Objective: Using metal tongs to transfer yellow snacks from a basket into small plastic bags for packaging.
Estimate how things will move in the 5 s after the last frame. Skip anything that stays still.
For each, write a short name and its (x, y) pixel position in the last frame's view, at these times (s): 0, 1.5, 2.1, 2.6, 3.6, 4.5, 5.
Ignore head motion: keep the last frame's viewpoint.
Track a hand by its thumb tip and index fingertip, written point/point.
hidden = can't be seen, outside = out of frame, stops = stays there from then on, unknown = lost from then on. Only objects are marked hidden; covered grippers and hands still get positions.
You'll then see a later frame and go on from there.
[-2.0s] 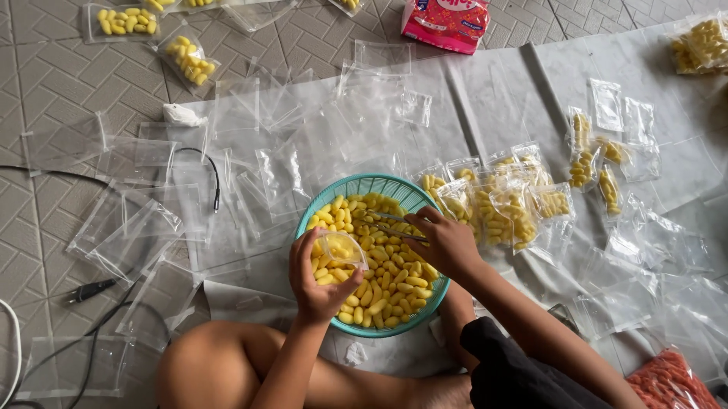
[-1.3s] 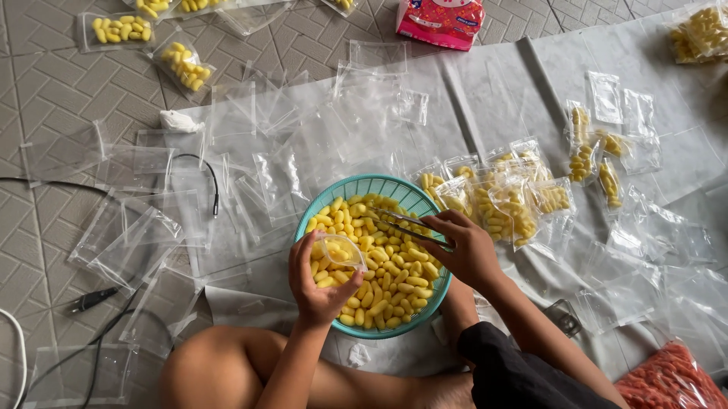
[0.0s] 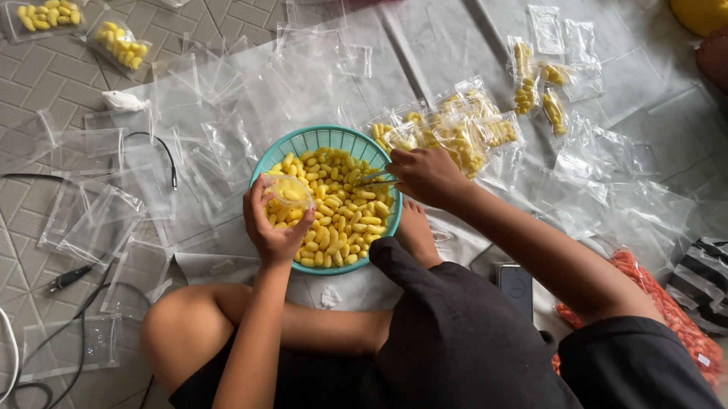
metal tongs: (378, 178) (351, 164) (377, 133) (369, 144) (337, 116) (362, 141) (355, 144)
left hand: (313, 206)/(261, 177) (317, 207)/(263, 177) (320, 208)/(270, 176) (324, 206)/(274, 171) stops
right hand: (400, 186)/(399, 176) (374, 172)/(360, 146) (401, 120)/(393, 116) (384, 127)/(381, 130) (366, 112)/(342, 95) (374, 147)/(378, 133) (368, 152)/(373, 140)

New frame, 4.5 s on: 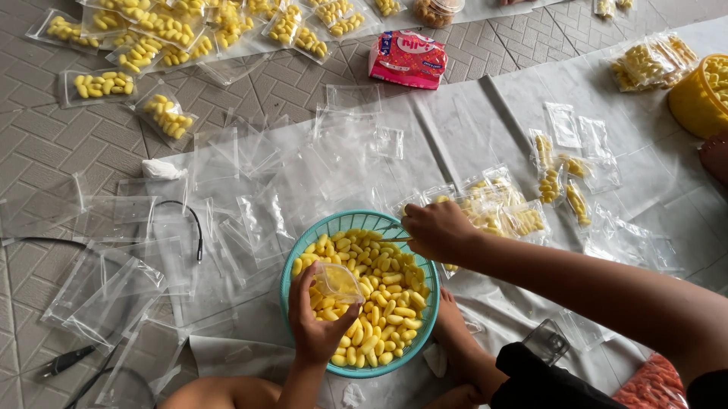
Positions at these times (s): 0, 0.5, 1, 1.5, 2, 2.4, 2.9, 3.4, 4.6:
metal tongs: (396, 233) (388, 234) (406, 265) (418, 256) (413, 266) (409, 290) (407, 244) (393, 270) (406, 250)
right hand: (409, 240)/(412, 225) (401, 244)/(406, 230) (433, 276)/(419, 253) (429, 268)/(430, 248) (432, 267)/(434, 265) (425, 295)/(422, 278) (423, 256)/(410, 231) (416, 282)/(399, 251) (428, 261)/(414, 238)

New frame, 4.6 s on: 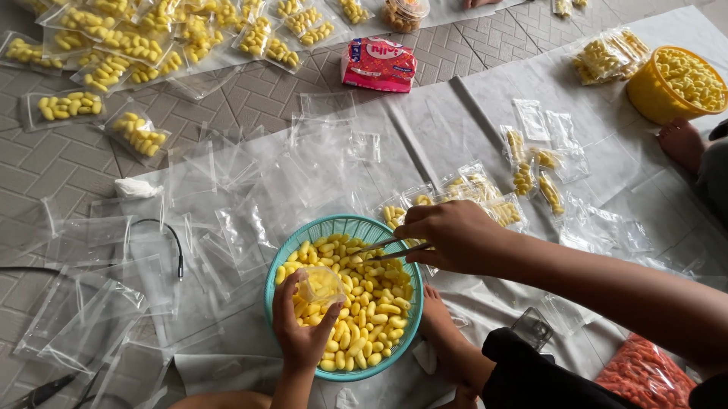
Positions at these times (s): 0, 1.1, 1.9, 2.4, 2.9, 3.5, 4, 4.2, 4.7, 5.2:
metal tongs: (387, 249) (373, 237) (383, 272) (366, 244) (376, 251) (379, 239) (370, 228) (372, 235) (374, 233) (365, 241)
right hand: (408, 258)/(393, 237) (392, 244)/(385, 231) (405, 282)/(392, 255) (390, 242)/(387, 234) (396, 261)/(386, 238) (392, 250)/(386, 228) (389, 233)/(379, 217) (387, 246)/(381, 226) (388, 241)/(384, 221) (383, 249)/(376, 230)

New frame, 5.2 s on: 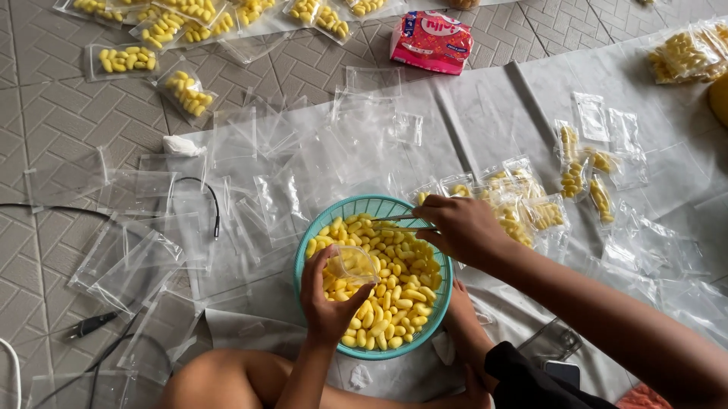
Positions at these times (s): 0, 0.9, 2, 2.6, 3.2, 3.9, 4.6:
metal tongs: (400, 223) (411, 255) stops
clear plastic bag of yellow snacks: (350, 268) (359, 292) (415, 372) (402, 335) (374, 306) (475, 212) (509, 232)
left hand: (372, 284)/(331, 250) (381, 304)/(336, 272) (394, 326)/(389, 336) (401, 329)/(399, 325) (391, 320)/(389, 306) (308, 273)/(307, 249) (278, 249)/(252, 217)
right hand: (417, 234)/(412, 213) (427, 284)/(421, 248) (402, 332)/(424, 334) (410, 334)/(411, 316) (402, 350)/(437, 329) (489, 235)/(489, 256) (461, 285)/(468, 301)

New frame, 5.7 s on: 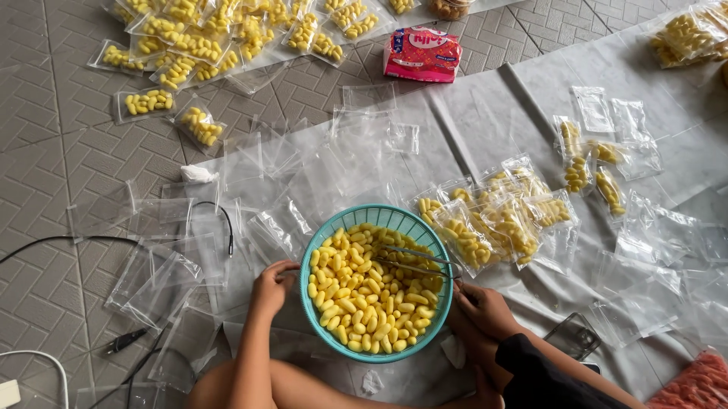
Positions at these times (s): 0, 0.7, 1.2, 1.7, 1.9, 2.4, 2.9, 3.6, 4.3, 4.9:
small clear plastic bag: (281, 235) (216, 258) (230, 278) (260, 297) (275, 279) (268, 266) (243, 261) (222, 247) (349, 295) (347, 264)
left hand: (291, 275)/(301, 270) (210, 283)/(227, 288) (185, 319)/(246, 323) (214, 307)/(276, 323) (264, 292)/(275, 309) (271, 276)/(267, 299) (262, 266)/(268, 289) (238, 283)/(247, 273) (330, 297)/(320, 320) (331, 294)/(371, 272)
right hand: (455, 295)/(468, 307) (454, 291)/(467, 305) (454, 292)/(465, 305) (456, 293)/(469, 305) (456, 293)/(470, 306) (457, 294)/(470, 305) (457, 293)/(471, 306) (459, 293)/(475, 306) (393, 333)/(327, 257) (371, 291)/(318, 276)

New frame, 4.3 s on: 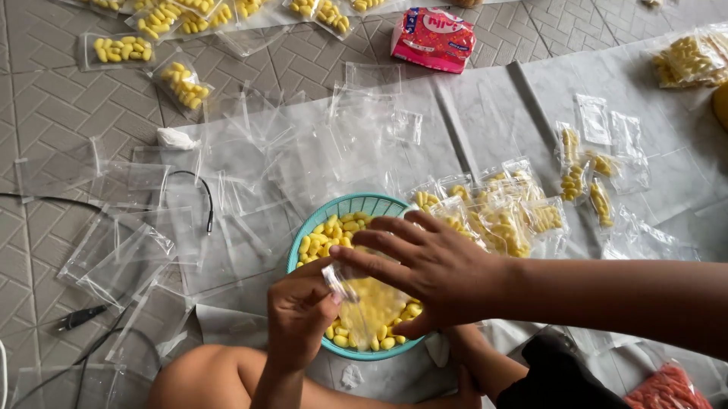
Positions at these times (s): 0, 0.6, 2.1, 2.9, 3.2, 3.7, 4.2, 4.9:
metal tongs: hidden hidden (391, 225) (385, 215) (371, 222) (373, 227) (373, 225) (384, 228)
small clear plastic bag: (364, 298) (354, 264) (286, 239) stops
left hand: (335, 295)/(322, 319) (330, 289)/(370, 266) (263, 264)/(308, 231) (261, 261)/(308, 230) (262, 263)/(301, 235) stops
right hand: (396, 336)/(337, 251) (369, 287)/(318, 268) (410, 244)/(398, 212) (405, 236)/(394, 200) (393, 230)/(374, 211) (399, 246)/(386, 213) (396, 237)/(382, 213) (410, 239)/(397, 215)

